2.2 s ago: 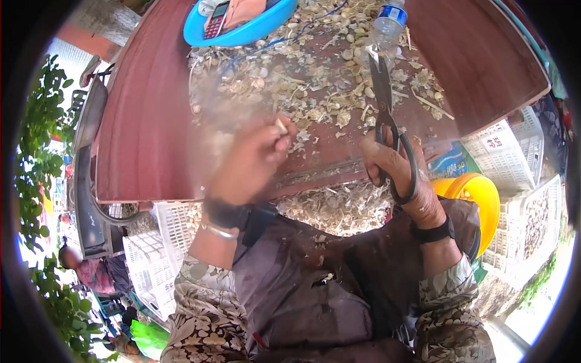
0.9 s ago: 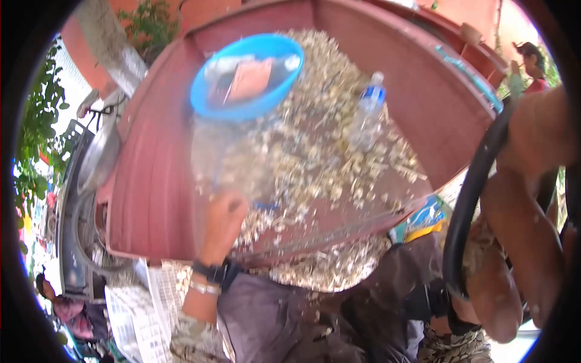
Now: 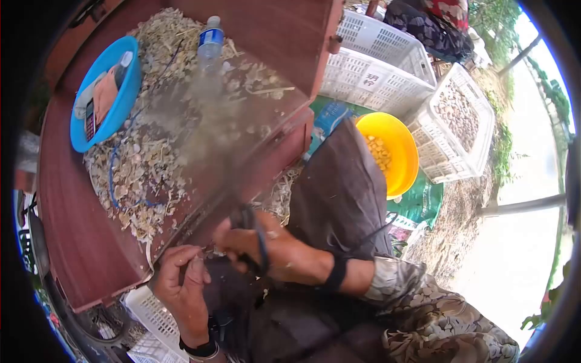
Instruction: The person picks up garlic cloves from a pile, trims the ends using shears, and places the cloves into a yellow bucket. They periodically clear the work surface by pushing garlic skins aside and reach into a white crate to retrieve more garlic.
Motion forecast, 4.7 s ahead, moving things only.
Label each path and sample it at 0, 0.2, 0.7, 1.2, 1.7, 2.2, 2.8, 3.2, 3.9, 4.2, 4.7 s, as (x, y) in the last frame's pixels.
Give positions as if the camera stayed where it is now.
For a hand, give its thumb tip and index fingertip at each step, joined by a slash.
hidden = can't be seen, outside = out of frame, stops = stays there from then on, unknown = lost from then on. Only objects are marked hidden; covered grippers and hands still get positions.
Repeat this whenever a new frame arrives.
black metal shears: (240, 204) (393, 130) (258, 135) (230, 154) (239, 142) (230, 151) (197, 167) (198, 179) (203, 207) (204, 237) (243, 136)
garlic clove: (202, 255) (175, 281) hidden hidden hidden hidden hidden hidden hidden hidden hidden
clump of garlic skins: hidden hidden (119, 250) (148, 214) hidden hidden hidden hidden hidden hidden hidden
garlic clove: hidden hidden hidden hidden hidden hidden (181, 199) (185, 191) (153, 200) hidden hidden
left hand: (200, 258)/(199, 247) (157, 281)/(174, 264) (134, 335)/(121, 324) (177, 227)/(179, 212) (136, 196)/(133, 191) (137, 155)/(139, 153) (183, 203)/(174, 184) (183, 196)/(183, 186) (146, 209)/(150, 197) (145, 237)/(144, 226) (142, 223)/(144, 216)
right hand: (224, 231)/(226, 237) (349, 163)/(345, 163) (236, 182)/(231, 165) (218, 185)/(223, 177) (226, 173)/(230, 168) (218, 184)/(223, 176) (188, 195)/(192, 193) (191, 193)/(196, 184) (204, 236)/(220, 209) (199, 252)/(218, 244) (243, 141)/(232, 170)

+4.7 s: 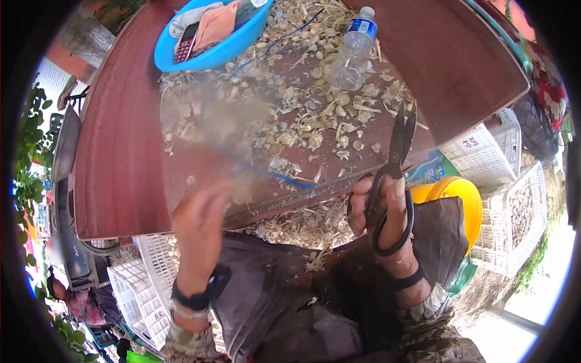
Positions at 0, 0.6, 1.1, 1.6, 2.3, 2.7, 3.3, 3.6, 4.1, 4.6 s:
black metal shears: (394, 168) (411, 162) (406, 169) (411, 161) (405, 161) (405, 157) (332, 195) (326, 207) (373, 176) (333, 205)
left hand: (220, 195)/(225, 186) (336, 118)/(334, 110) (147, 256)/(143, 247) (309, 60)/(322, 49) (298, 67)/(304, 65) (308, 76)/(310, 69) (297, 162)/(289, 143) (285, 165)/(281, 147) (160, 271)/(158, 264) (249, 129)/(259, 121)
right hand: (398, 178)/(358, 191) (412, 170)/(379, 188) (405, 179)/(372, 192) (407, 174)/(379, 183) (398, 169)/(375, 183) (398, 166)/(377, 180) (319, 223)/(348, 206) (319, 221)/(332, 232) (376, 182)/(348, 203) (325, 225)/(329, 235)

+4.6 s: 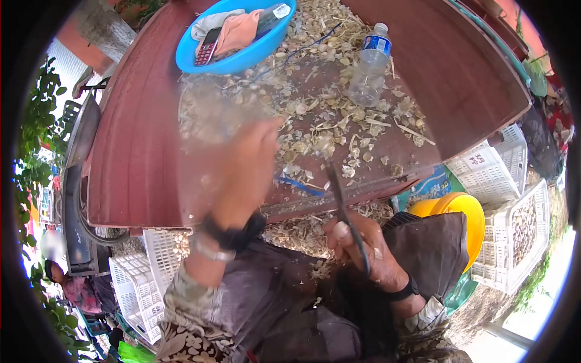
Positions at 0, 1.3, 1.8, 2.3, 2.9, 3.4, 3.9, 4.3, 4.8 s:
black metal shears: (342, 211) (343, 217) (376, 189) (355, 189) (328, 199) (327, 209) (352, 197) (347, 197) (348, 185)
garlic clove: hidden hidden hidden hidden (283, 152) (295, 183) hidden hidden hidden
left hand: (269, 135)/(279, 128) (310, 176)/(308, 165) (160, 262)/(157, 253) (259, 94)/(259, 89) (264, 151)/(274, 143) (278, 179)/(284, 173) (177, 242)/(176, 234) (181, 156)/(185, 148) (217, 117)/(214, 111)
right hand: (334, 228)/(336, 239) (334, 235)/(350, 245) (378, 195)/(350, 217) (352, 197)/(339, 215) (315, 224)/(343, 208) (317, 235)/(342, 214) (357, 205)/(331, 230) (356, 202)/(327, 226) (349, 195)/(332, 216)

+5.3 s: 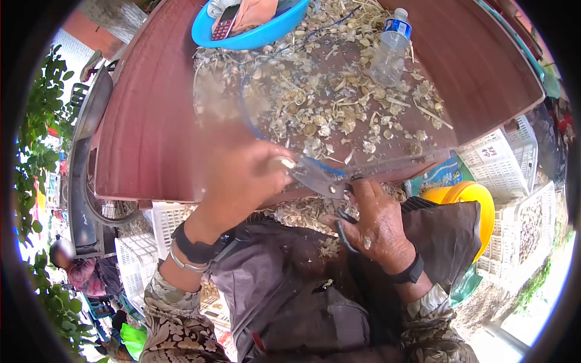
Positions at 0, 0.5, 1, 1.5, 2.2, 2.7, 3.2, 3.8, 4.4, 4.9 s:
black metal shears: (333, 190) (347, 207) (357, 195) (411, 165) (427, 157) (429, 156) (430, 153) (376, 205) outside (381, 114)
garlic clove: (283, 163) (298, 171) hidden hidden hidden hidden hidden hidden hidden hidden
left hand: (284, 174)/(287, 159) (301, 185)/(303, 174) (230, 230)/(236, 223) (322, 104)/(328, 102) (341, 69)/(345, 68) (319, 62)/(321, 55) (352, 80)/(353, 81) (339, 232)/(348, 223) (175, 261)/(173, 253) (216, 55)/(215, 50)
right hand: (330, 218)/(354, 189) (342, 234)/(361, 221) (342, 216)/(342, 214) (401, 174)/(385, 194) (416, 165)/(403, 184) (422, 159)/(399, 174) (421, 159)/(400, 175) (356, 224)/(351, 242) (297, 10)/(303, 23) (364, 129)/(355, 138)

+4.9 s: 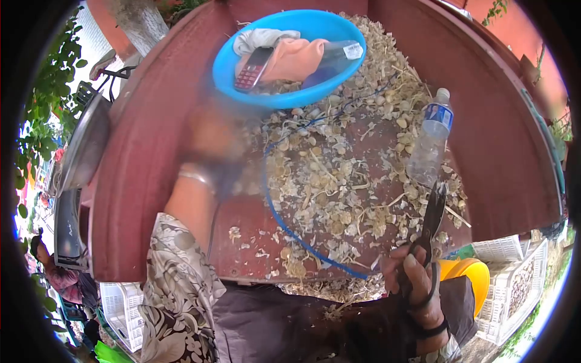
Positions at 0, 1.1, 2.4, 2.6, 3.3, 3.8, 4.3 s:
black metal shears: (425, 240) (424, 249) (437, 250) (432, 256) (399, 273) (409, 277) (424, 294)
blue plastic strap: (266, 163) (329, 184) (359, 189) stops
garlic clove: hidden hidden hidden (257, 140) (389, 258) (383, 265) hidden
left hand: (243, 116)/(241, 106) (342, 151)/(345, 134) (256, 135)/(256, 127) (261, 143)/(261, 124) (396, 271)/(406, 204) (397, 279)/(394, 219) (380, 329)/(402, 307)
right hand: (408, 258)/(393, 257) (406, 263)/(394, 260) (419, 266)/(410, 264) (411, 274)/(407, 271) (388, 300)/(409, 280) (411, 290)/(388, 308) (390, 321)/(382, 310)

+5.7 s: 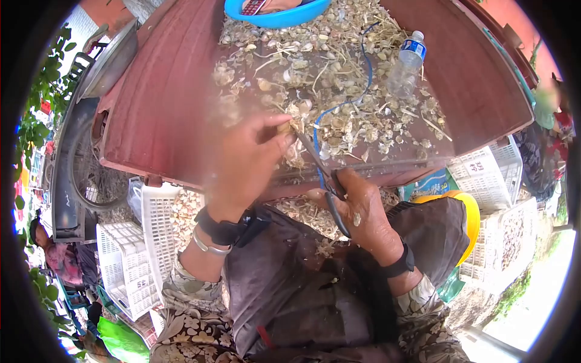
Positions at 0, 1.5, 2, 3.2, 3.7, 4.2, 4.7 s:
black metal shears: (325, 172) (364, 132) (399, 134) (405, 153) (417, 157) (418, 170) (408, 189)
garlic clove: (287, 129) (323, 148) (314, 144) hidden hidden hidden hidden
yellowish garlic clove: hidden (330, 148) (354, 149) (357, 177) (372, 172) (368, 187) (352, 209)
left hand: (289, 138)/(287, 124) (322, 154)/(336, 135) (319, 147)/(325, 133) (229, 124)/(229, 120) (234, 108)/(233, 102) (247, 135)/(249, 123) (268, 355)/(277, 334)
right hand: (312, 198)/(341, 193) (328, 157)/(332, 146) (353, 152)/(351, 155) (363, 177)/(358, 182) (379, 175)/(371, 172) (375, 188)/(367, 190) (362, 211)/(354, 209)

